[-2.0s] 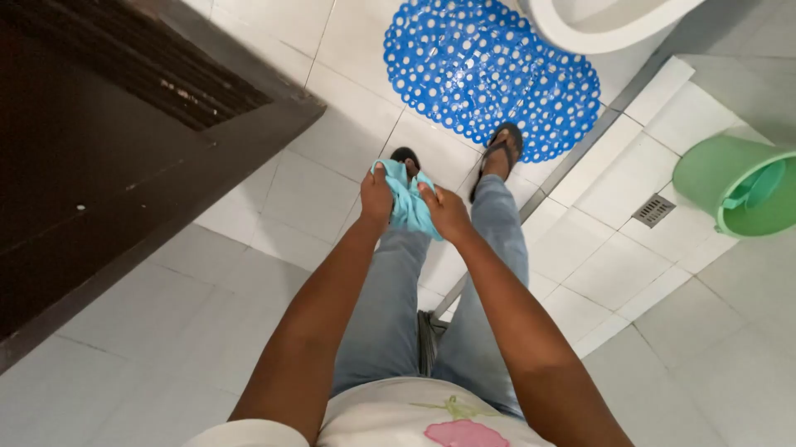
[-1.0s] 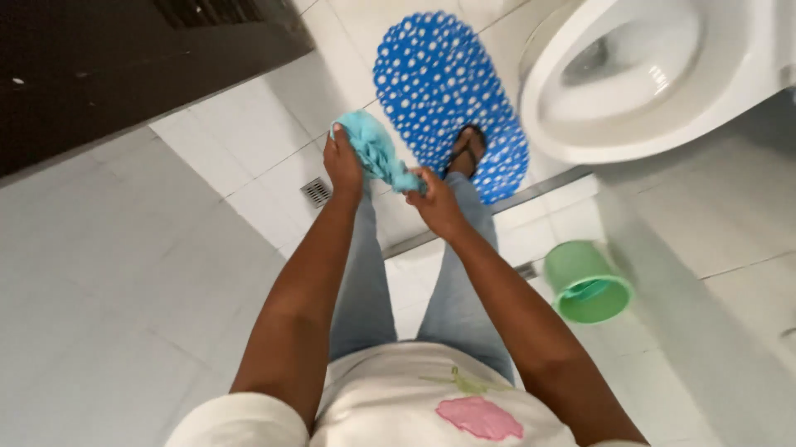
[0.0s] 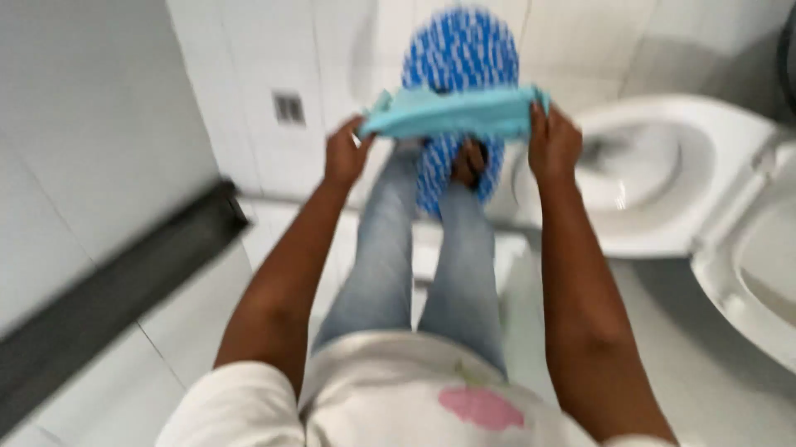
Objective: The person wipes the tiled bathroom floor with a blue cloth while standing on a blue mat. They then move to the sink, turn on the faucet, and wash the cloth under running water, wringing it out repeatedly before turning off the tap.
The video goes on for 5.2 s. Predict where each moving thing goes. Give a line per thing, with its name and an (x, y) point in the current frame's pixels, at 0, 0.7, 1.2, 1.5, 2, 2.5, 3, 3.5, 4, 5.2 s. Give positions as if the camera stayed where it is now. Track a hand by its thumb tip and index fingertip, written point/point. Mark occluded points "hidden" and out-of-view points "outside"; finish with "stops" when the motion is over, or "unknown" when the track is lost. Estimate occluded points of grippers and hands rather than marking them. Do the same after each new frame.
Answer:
light blue cloth: (454, 114) (300, 145) (233, 162) (296, 127) (353, 107) (282, 99) (329, 37) (340, 62) (340, 62) (309, 68)
left hand: (374, 132)/(369, 126) (264, 193)/(253, 186) (209, 212)/(199, 213) (311, 189)/(310, 184) (374, 136)/(350, 130) (289, 105)/(268, 108) (336, 60)/(309, 41) (346, 92)/(325, 76) (346, 87)/(325, 73) (328, 91)/(304, 86)
right hand: (533, 109)/(534, 128) (360, 111)/(350, 103) unknown

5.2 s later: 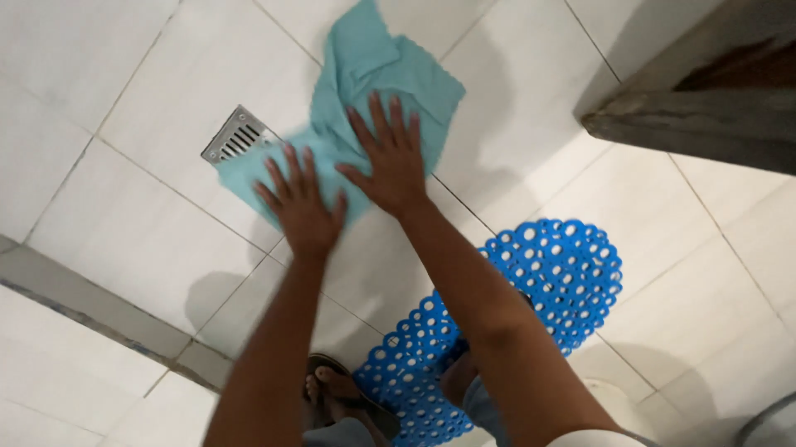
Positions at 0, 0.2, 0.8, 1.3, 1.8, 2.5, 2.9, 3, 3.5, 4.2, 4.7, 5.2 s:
light blue cloth: (348, 130) (421, 167) (449, 110) (249, 173) (436, 180) (249, 342) (316, 322) (334, 325) (443, 161) (400, 305) (322, 261) (427, 251)
left hand: (349, 186)/(315, 150) (410, 233)/(399, 191) (410, 221)/(391, 177) (411, 233)/(402, 203) (384, 338)/(399, 304) (210, 381)/(217, 377) (285, 376)/(280, 367) (281, 375)/(276, 365) (282, 390)/(290, 373) outside outside/(294, 436) outside
right hand: (338, 164)/(357, 109) (432, 185)/(468, 153) (407, 127)/(440, 75) (240, 208)/(213, 168) (407, 212)/(443, 161) (265, 349)/(259, 325) (345, 355)/(317, 348) (373, 345)/(340, 352) (424, 194)/(420, 185) (395, 334)/(406, 292) (342, 287)/(324, 288) (427, 271)/(432, 248)

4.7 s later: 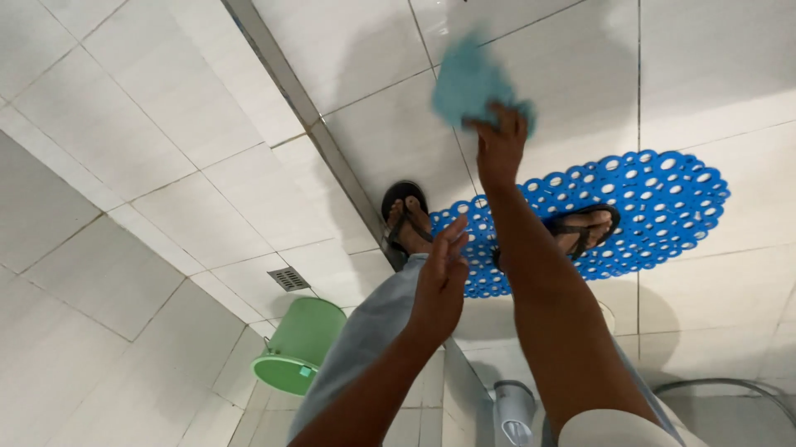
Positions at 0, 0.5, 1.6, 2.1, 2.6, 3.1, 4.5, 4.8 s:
light blue cloth: (475, 89) (595, 126) hidden hidden hidden hidden outside outside
left hand: (464, 261)/(461, 220) (424, 326)/(428, 283) unknown
right hand: (488, 124)/(474, 115) (603, 142)/(621, 121) unknown

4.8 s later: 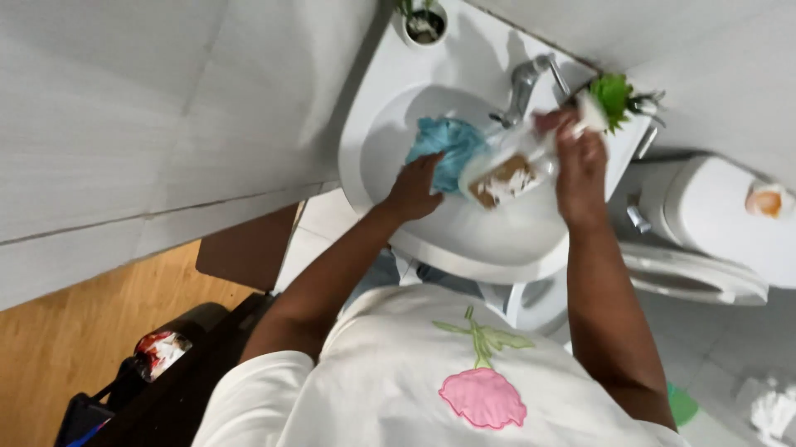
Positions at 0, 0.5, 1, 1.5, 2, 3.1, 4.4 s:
light blue cloth: (448, 151) (446, 149) (446, 149) (446, 149) (446, 149) (454, 146) (474, 139)
clear soap pump bottle: (516, 174) (507, 205) (489, 202) (487, 199) (484, 191) (484, 50) (484, 50)
left hand: (445, 196)/(445, 155) (516, 238)/(496, 197) (510, 219)/(484, 203) (510, 215)/(480, 201) (505, 212)/(480, 194) (463, 111)/(423, 92) (452, 108)/(454, 111)
right hand: (557, 108)/(550, 119) (538, 156)/(497, 165) (486, 137)/(474, 164) (469, 143)/(467, 168) (484, 129)/(472, 150) (475, 155)/(507, 138) (514, 134)/(513, 132)

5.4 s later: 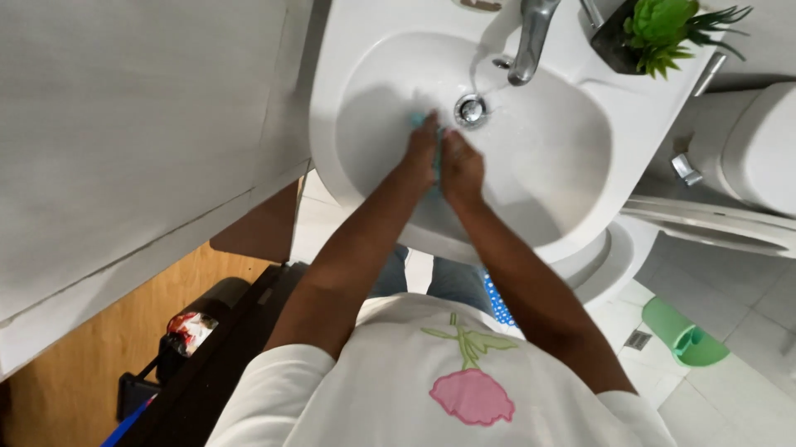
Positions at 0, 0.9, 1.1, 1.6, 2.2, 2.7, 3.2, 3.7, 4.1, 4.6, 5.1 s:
light blue cloth: (437, 151) (447, 163) (482, 136) (428, 119) (487, 117) (440, 114) (463, 144) (489, 148) (458, 118) (427, 149) (514, 117)
left hand: (439, 114)/(443, 130) (445, 142)/(431, 129) (442, 115)/(430, 99) (426, 96)/(444, 106) (449, 100)/(460, 97) (425, 98)/(439, 108) (467, 102)/(480, 119) (414, 87)/(423, 90) (431, 109)/(421, 91) (437, 112)/(440, 120) (459, 81)/(458, 73)
right hand: (449, 136)/(444, 146) (474, 150)/(470, 141) (549, 135)/(541, 126) (419, 140)/(440, 125) (521, 114)/(519, 125) (429, 128)/(450, 116) (488, 111)/(485, 124) (578, 136)/(552, 170) (492, 116)/(522, 102) (419, 135)/(429, 134) (574, 141)/(572, 139)

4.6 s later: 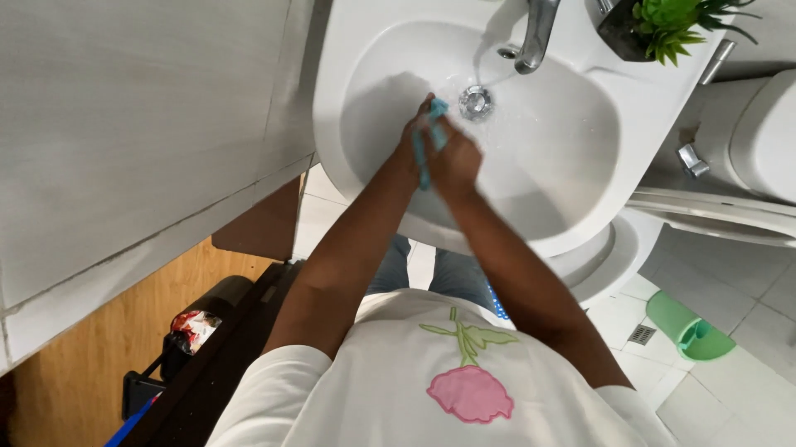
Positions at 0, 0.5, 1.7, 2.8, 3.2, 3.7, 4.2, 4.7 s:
light blue cloth: (432, 139) (521, 104) (486, 122) (442, 100) (492, 113) (496, 120) (442, 136) (493, 132)
left hand: (441, 102)/(445, 110) (466, 68)/(464, 60) (447, 102)/(453, 84) (450, 102)/(448, 96) (514, 120)/(491, 118) (478, 119)/(461, 97) (438, 93)/(456, 114) (480, 87)/(466, 84)
right hand: (424, 125)/(434, 124) (583, 129)/(580, 126) (523, 133)/(524, 139) (492, 143)/(470, 105) (483, 135)/(482, 129) (522, 157)/(531, 120) (428, 163)/(431, 148) (537, 112)/(515, 125)

